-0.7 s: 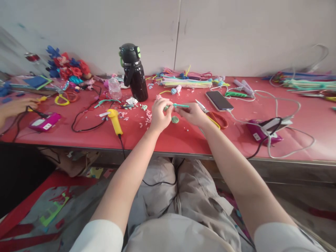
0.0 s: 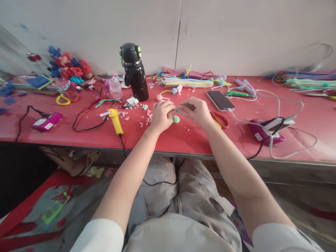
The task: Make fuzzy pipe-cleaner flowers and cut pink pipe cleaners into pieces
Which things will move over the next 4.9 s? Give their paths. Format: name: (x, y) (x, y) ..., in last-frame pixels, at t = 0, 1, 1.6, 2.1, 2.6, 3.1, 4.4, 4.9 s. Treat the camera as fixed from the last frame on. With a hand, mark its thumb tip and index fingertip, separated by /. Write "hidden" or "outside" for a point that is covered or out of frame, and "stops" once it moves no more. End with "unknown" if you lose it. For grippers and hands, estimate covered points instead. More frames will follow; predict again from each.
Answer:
left hand: (171, 110)/(175, 112) (170, 110)/(174, 112) (168, 107)/(170, 109) (171, 110)/(174, 112) (172, 105)/(171, 108) (168, 110)/(171, 111) (168, 107)/(169, 110) (172, 109)/(172, 112)
right hand: (179, 107)/(179, 109) (179, 106)/(180, 109) (172, 112)/(180, 119) (179, 107)/(181, 110) (175, 112)/(179, 117) (177, 108)/(177, 110) (175, 112)/(179, 119) (176, 113)/(180, 119)

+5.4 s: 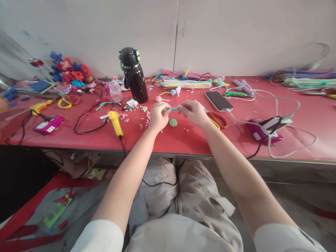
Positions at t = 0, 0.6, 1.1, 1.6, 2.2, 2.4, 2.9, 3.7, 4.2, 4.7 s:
right hand: (177, 106)/(180, 112) (172, 108)/(177, 114) (175, 114)/(176, 118) (176, 110)/(178, 113) (176, 106)/(178, 111) (173, 107)/(176, 114) (176, 113)/(181, 119) (177, 112)/(176, 115) (178, 105)/(182, 110) (174, 107)/(176, 113)

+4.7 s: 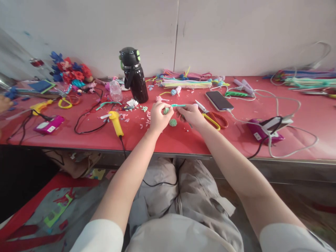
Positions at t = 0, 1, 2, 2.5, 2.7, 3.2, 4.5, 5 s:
left hand: (170, 108)/(169, 111) (169, 111)/(170, 113) (174, 104)/(172, 108) (171, 110)/(171, 110) (172, 112)/(174, 112) (175, 108)/(175, 109) (176, 106)/(175, 106) (170, 106)/(172, 107)
right hand: (174, 106)/(177, 113) (179, 113)/(180, 115) (179, 108)/(176, 105) (176, 111)/(173, 113) (178, 109)/(177, 110) (175, 108)/(179, 112) (173, 109)/(177, 114) (171, 110)/(175, 115)

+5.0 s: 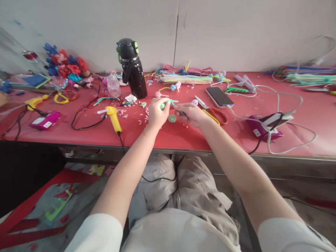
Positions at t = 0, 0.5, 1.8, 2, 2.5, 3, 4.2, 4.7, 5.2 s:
green pipe-cleaner flower with teal stem: (168, 104) (169, 107) (168, 103) (166, 102) (169, 102) (170, 103) (176, 98) (172, 93) (172, 93)
left hand: (169, 101)/(171, 102) (169, 107)/(173, 107) (172, 103)/(171, 104) (170, 100)/(168, 102) (171, 101)/(171, 103) (172, 103)/(173, 104) (181, 99)/(180, 101) (177, 92)/(174, 95) (175, 90)/(174, 93)
right hand: (170, 106)/(174, 111) (175, 105)/(177, 107) (175, 102)/(179, 111) (171, 107)/(176, 114) (172, 102)/(178, 112) (170, 105)/(179, 113) (181, 91)/(182, 99) (178, 93)/(179, 99) (177, 95)/(180, 104)

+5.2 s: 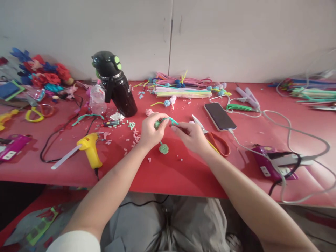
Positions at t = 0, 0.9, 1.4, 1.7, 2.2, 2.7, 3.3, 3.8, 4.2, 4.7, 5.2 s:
green pipe-cleaner flower with teal stem: (165, 121) (168, 128) (169, 132) (167, 126) (167, 130) (165, 127) (167, 131) (169, 133) (168, 134) (170, 134) (169, 127)
left hand: (169, 118)/(169, 120) (172, 126)/(173, 128) (174, 132)/(174, 134) (171, 125)/(171, 126) (171, 130)/(172, 132) (169, 125)/(169, 127) (172, 131)/(173, 132) (175, 133)/(176, 135) (177, 135)/(176, 138) (177, 135)/(176, 137) (173, 126)/(172, 129)
right hand: (172, 127)/(175, 135) (171, 133)/(171, 141) (177, 129)/(177, 133) (173, 131)/(177, 141) (179, 128)/(177, 132) (170, 131)/(177, 144) (177, 128)/(179, 136) (176, 127)/(181, 135) (176, 131)/(181, 139) (174, 131)/(177, 133) (172, 128)/(174, 131)

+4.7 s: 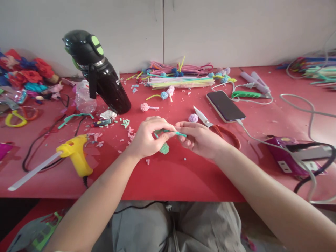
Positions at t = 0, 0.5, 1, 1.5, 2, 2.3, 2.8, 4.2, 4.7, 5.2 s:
green pipe-cleaner flower with teal stem: (169, 132) (167, 124) (164, 125) (165, 127) (166, 130) (168, 125) (163, 127) (163, 129) (162, 132) (163, 136)
left hand: (177, 132)/(176, 135) (172, 122)/(171, 126) (170, 123)/(171, 126) (173, 125)/(171, 128) (175, 130)/(175, 132) (172, 123)/(171, 128) (173, 125)/(172, 128) (174, 129)/(174, 129) (169, 132)/(170, 134) (169, 131)/(169, 137)
right hand: (174, 128)/(178, 130) (171, 125)/(174, 127) (173, 125)/(174, 135) (174, 130)/(173, 129) (175, 125)/(178, 127) (179, 126)/(174, 123) (173, 124)/(178, 135) (174, 127)/(176, 133) (170, 131)/(172, 136) (171, 131)/(179, 135)

